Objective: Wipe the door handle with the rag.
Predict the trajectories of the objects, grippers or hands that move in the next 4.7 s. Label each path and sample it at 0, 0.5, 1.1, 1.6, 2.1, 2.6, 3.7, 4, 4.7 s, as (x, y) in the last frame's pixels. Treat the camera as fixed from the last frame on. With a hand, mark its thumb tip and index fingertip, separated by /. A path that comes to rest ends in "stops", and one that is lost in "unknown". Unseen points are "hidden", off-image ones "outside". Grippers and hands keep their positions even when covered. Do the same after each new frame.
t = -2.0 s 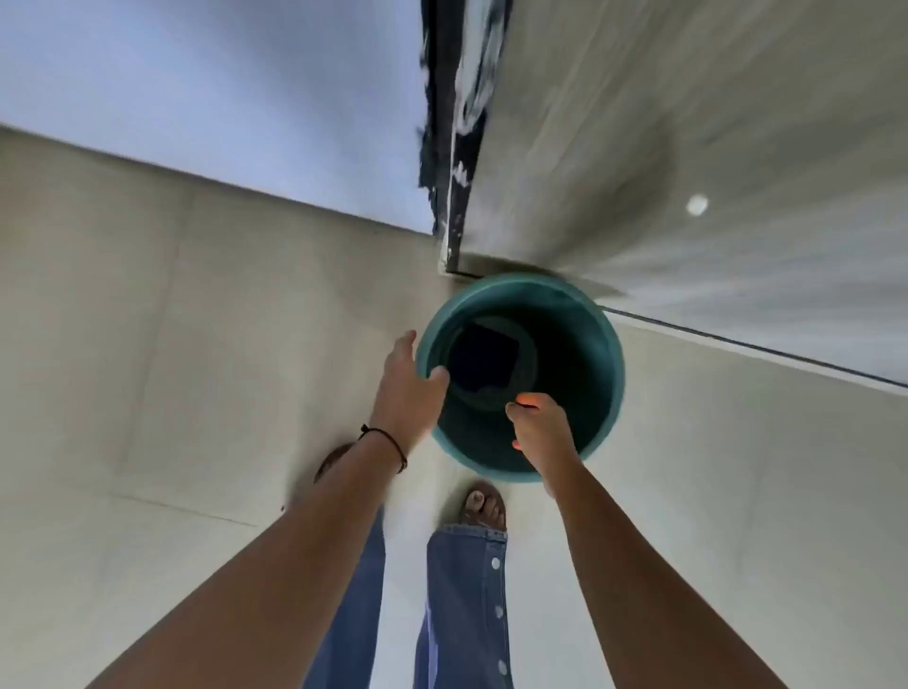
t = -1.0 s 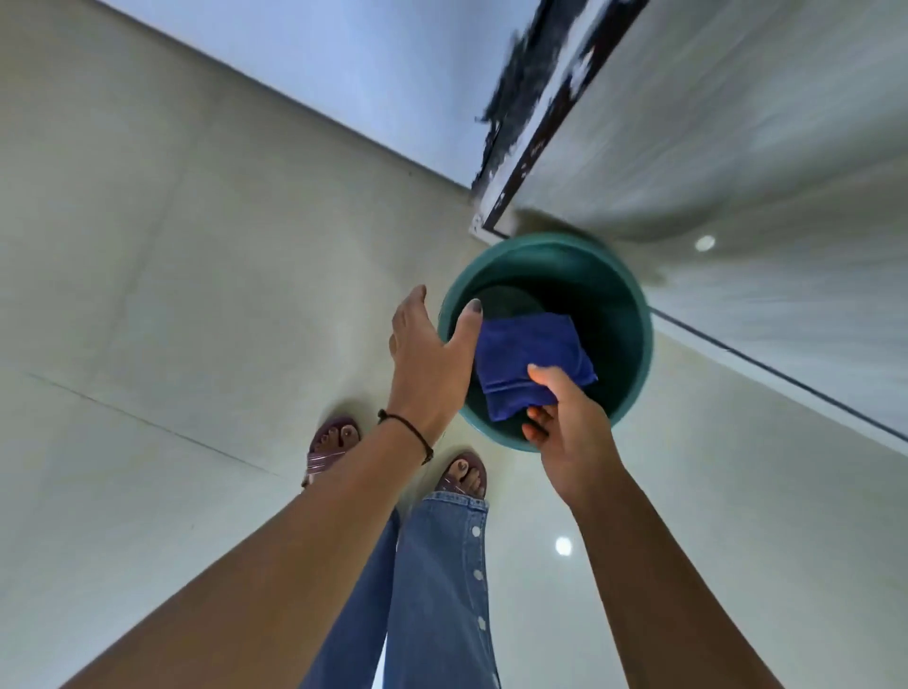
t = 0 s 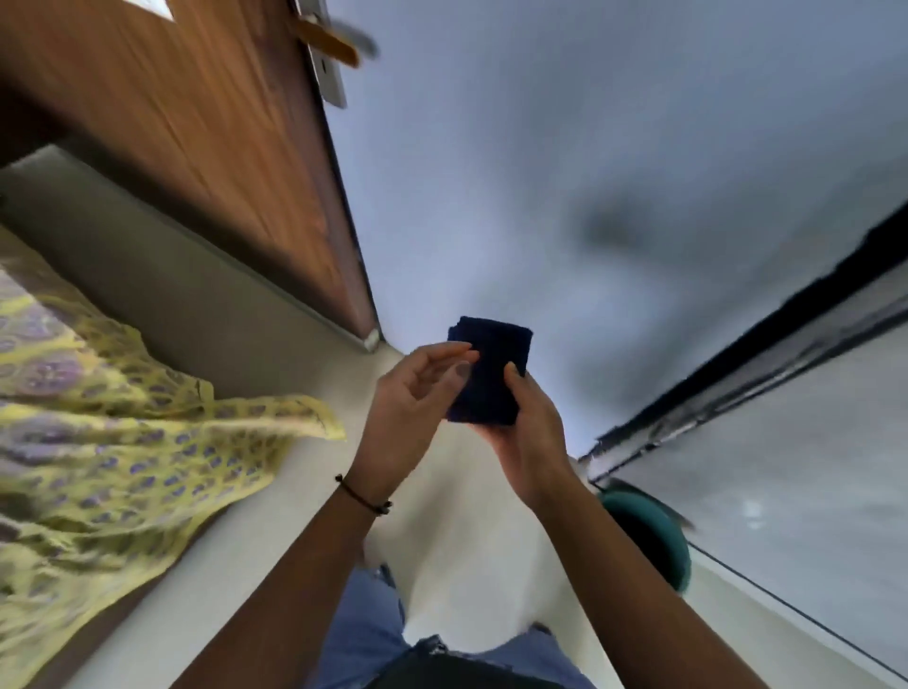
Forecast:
dark blue rag: (490, 368) (354, 233) (329, 36) (326, 54) (329, 61) (343, 76) (352, 84) (370, 91) (352, 79)
left hand: (465, 368)/(472, 348) (239, 141)/(249, 123) outside outside outside outside outside stops
right hand: (504, 369)/(485, 355) (352, 198)/(342, 204) outside (307, 20)/(313, 12) (304, 43)/(321, 16) (316, 53)/(338, 27) (330, 64)/(348, 30) (347, 70)/(364, 41) (322, 56)/(322, 39)

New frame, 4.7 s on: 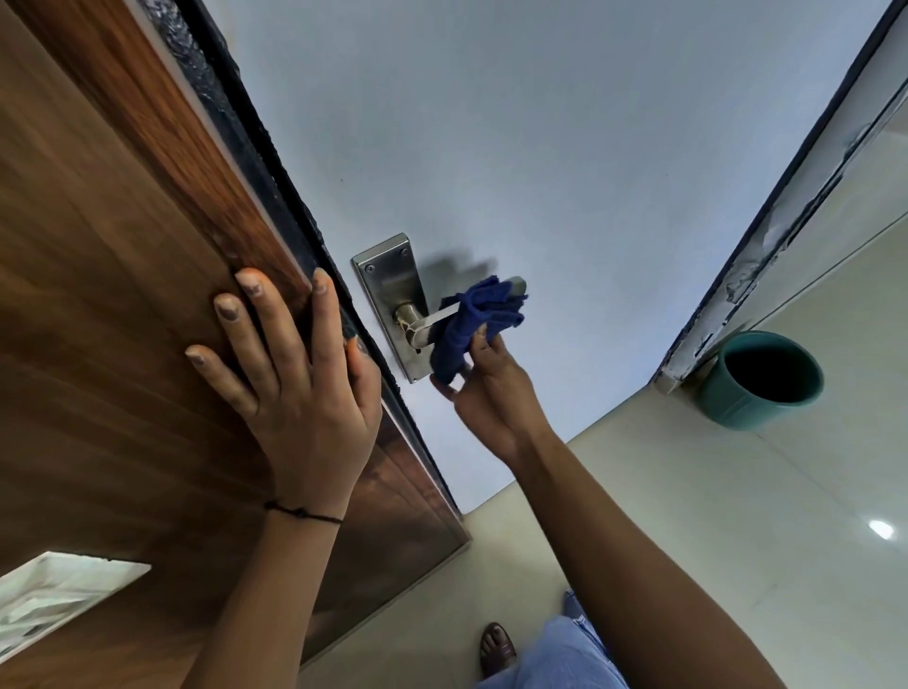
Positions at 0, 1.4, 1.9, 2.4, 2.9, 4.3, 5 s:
dark blue rag: (474, 320) (406, 357) (500, 328) (441, 329) (402, 319) (429, 322) (523, 288)
right hand: (469, 327)/(461, 311) (417, 363)/(422, 351) (509, 333)/(532, 304) (451, 348)/(452, 309) (408, 288)/(388, 275) (436, 290)/(396, 278) (540, 284)/(505, 273)

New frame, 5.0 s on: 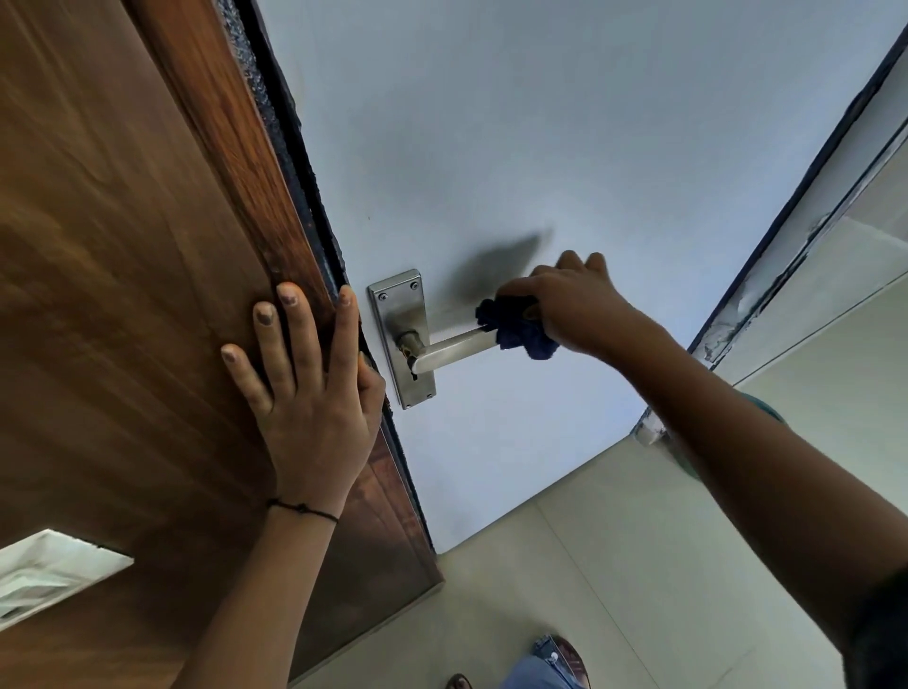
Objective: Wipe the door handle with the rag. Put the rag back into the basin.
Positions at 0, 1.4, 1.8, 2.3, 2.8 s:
dark blue rag: (516, 325) outside outside (791, 410) (714, 448)
left hand: (350, 345)/(333, 285) outside outside/(893, 372) (784, 410)/(776, 405) (705, 448)/(694, 443)
right hand: (532, 323)/(501, 311) outside outside (810, 415)/(801, 407) (731, 448)/(727, 445)

